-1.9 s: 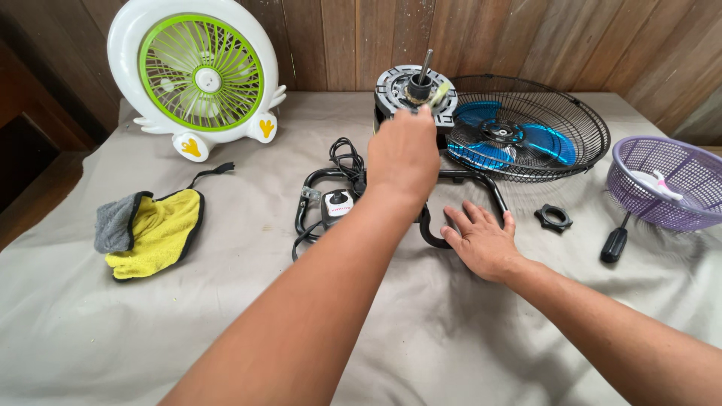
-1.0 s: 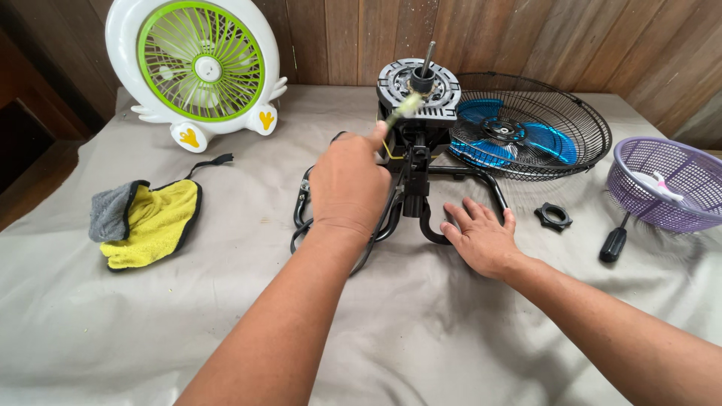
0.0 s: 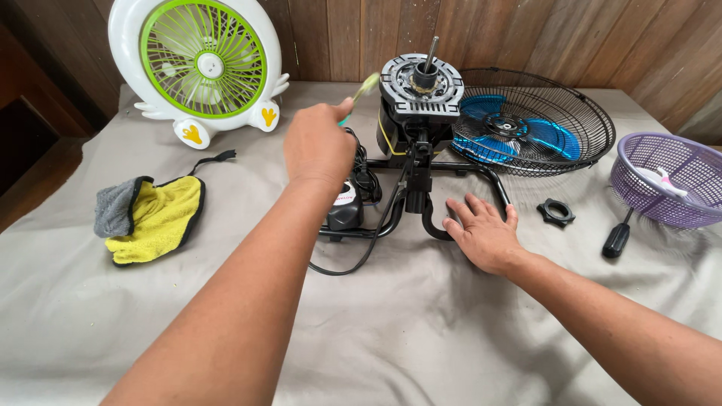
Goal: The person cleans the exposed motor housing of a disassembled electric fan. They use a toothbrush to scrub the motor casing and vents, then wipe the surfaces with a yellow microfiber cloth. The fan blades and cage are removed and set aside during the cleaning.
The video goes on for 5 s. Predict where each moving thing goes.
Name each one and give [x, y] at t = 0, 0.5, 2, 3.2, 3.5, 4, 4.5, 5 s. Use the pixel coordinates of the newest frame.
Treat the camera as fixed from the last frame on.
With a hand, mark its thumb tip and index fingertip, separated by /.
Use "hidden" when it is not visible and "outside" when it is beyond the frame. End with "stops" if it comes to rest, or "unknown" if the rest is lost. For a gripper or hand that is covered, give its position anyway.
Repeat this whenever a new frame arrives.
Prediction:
green and blue toothbrush: [351, 105] [355, 86] [476, 120] [461, 69] [467, 91] [463, 133] [465, 138] [456, 146]
left hand: [338, 128]/[347, 100] [345, 106]/[351, 71] [435, 157]/[373, 100] [431, 160]/[376, 103] [432, 158]/[375, 101] [431, 161]/[372, 104] [431, 159]/[371, 102] [434, 158]/[379, 96]
right hand: [448, 223]/[450, 201] [446, 223]/[449, 201] [491, 121]/[489, 138] [461, 69]/[482, 91] [479, 88]/[482, 99] [485, 131]/[486, 140] [484, 144]/[488, 157] [479, 152]/[481, 156]

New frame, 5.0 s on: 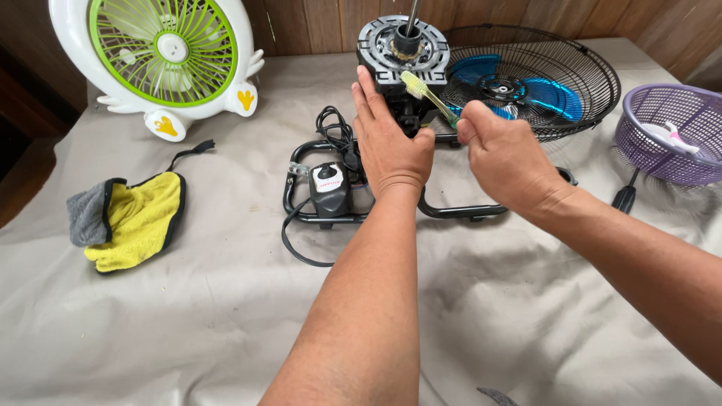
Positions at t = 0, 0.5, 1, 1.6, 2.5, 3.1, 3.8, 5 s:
green and blue toothbrush: [448, 113] [451, 107] [445, 99] [456, 87] [432, 95] [436, 97] [429, 108] [432, 94]
right hand: [474, 117]/[476, 121] [482, 114]/[477, 117] [466, 96]/[474, 112] [461, 96]/[466, 112] [447, 104]/[459, 122] [443, 104]/[453, 123] [446, 121]/[451, 141] [442, 104]/[451, 121]

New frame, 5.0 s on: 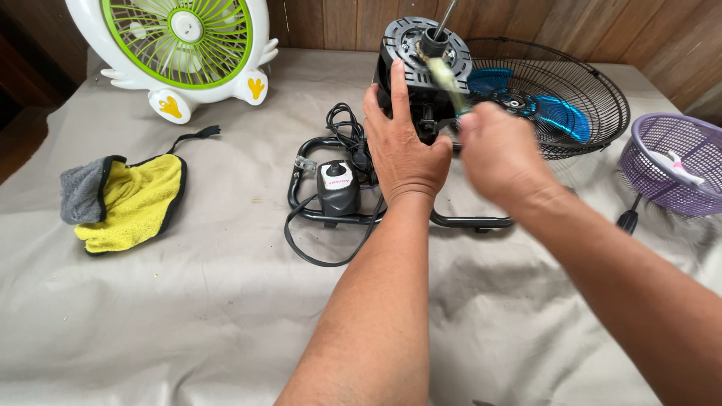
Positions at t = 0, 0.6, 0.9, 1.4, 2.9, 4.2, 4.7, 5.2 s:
green and blue toothbrush: [459, 101] [489, 96] [486, 98] [445, 105] [494, 75] [544, 201] [536, 203] [551, 207]
yellow and gray microfiber cloth: [125, 203] [125, 203] [125, 203] [125, 203] [125, 203] [125, 203] [138, 185] [419, 209]
black fan motor on tubular stand: [423, 79] [430, 62] [432, 68] [436, 71] [439, 78] [418, 89] stops
left hand: [453, 126]/[396, 57] [444, 130]/[399, 54] [442, 134]/[399, 56] [450, 129]/[400, 55] [440, 139]/[397, 61] [342, 147]/[327, 104] [125, 171]/[125, 165] [456, 74]/[454, 78]
right hand: [469, 113]/[475, 132] [482, 115]/[486, 137] [481, 116]/[487, 136] [467, 114]/[473, 128] [499, 81]/[503, 96] [554, 196]/[569, 176] [491, 216]/[495, 198] [450, 146]/[451, 122]

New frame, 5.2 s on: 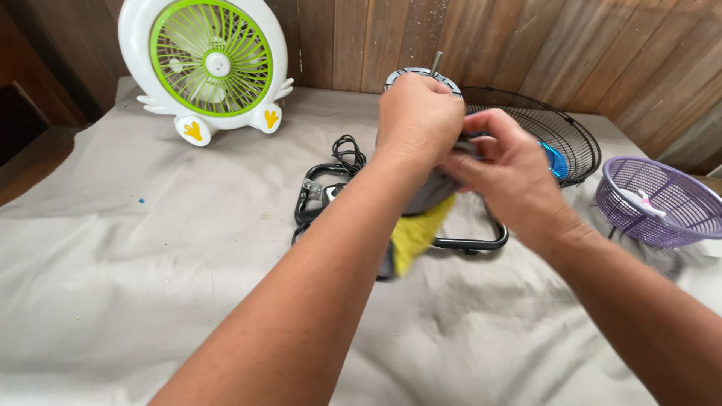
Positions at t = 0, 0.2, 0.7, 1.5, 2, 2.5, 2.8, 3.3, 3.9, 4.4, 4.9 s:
yellow and gray microfiber cloth: [423, 209] [482, 186] [538, 161] [457, 132] [466, 143] [461, 178] [465, 174] [455, 195] [471, 166] [511, 164] [467, 221]
black fan motor on tubular stand: [434, 81] [434, 81] [439, 99] [433, 78] [445, 88] [436, 101] [434, 101] stops
left hand: [454, 102]/[453, 107] [431, 93]/[411, 88] [460, 119]/[394, 64] [456, 106]/[384, 69] [463, 129]/[395, 75] [444, 138]/[388, 94] [442, 140]/[388, 96] [442, 132]/[388, 91] [438, 141]/[385, 95] [442, 144]/[387, 97] [445, 129]/[383, 92]
right hand: [449, 159]/[450, 141] [570, 125]/[558, 131] [525, 124]/[545, 127] [446, 80]/[451, 79] [465, 104]/[466, 91] [466, 128]/[450, 103] [474, 133]/[451, 109] [455, 135]/[433, 113] [482, 108]/[479, 110] [471, 120]/[484, 115] [433, 138]/[419, 117]

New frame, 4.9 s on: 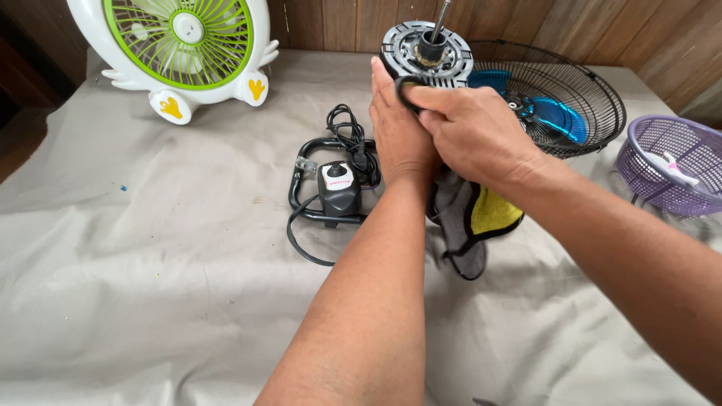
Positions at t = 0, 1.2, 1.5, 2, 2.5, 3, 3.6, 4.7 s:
yellow and gray microfiber cloth: [474, 209] [473, 200] [480, 196] [477, 197] [478, 188] [477, 160] [473, 142] [475, 126]
left hand: [447, 97]/[373, 56] [445, 102]/[375, 42] [446, 103]/[374, 47] [451, 106]/[374, 46] [446, 112]/[374, 48] stops
right hand: [433, 111]/[416, 85] [441, 108]/[436, 77] [446, 104]/[442, 70] [451, 108]/[450, 78] [465, 100]/[466, 89] [481, 67]/[471, 67] [472, 36]/[460, 51] [464, 25]/[463, 40]

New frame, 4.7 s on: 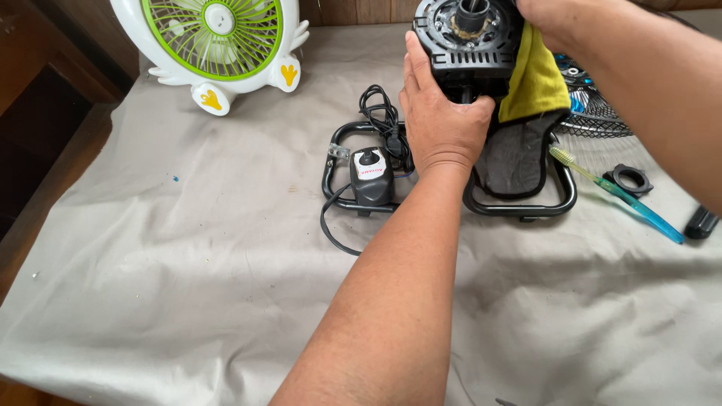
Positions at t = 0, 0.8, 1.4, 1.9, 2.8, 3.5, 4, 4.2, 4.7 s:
yellow and gray microfiber cloth: [526, 107] [525, 133] [409, 171] [327, 136] outside [376, 103] [378, 110] stops
black fan motor on tubular stand: [468, 56] [458, 61] [466, 79] [457, 62] [459, 48] [461, 39] [455, 40] [461, 48] [460, 44]
left hand: [485, 100]/[407, 31] [478, 108]/[395, 46] [364, 26]/[369, 26] [322, 74]/[315, 55] outside [454, 59]/[448, 46] [464, 84]/[452, 57] [445, 23]/[422, 6] [456, 58]/[412, 40]
right hand: outside/[512, 9] [533, 66]/[521, 80] [479, 17]/[495, 1] [444, 45]/outside [441, 34]/outside [453, 26]/outside [451, 30]/outside [452, 28]/outside [457, 25]/outside

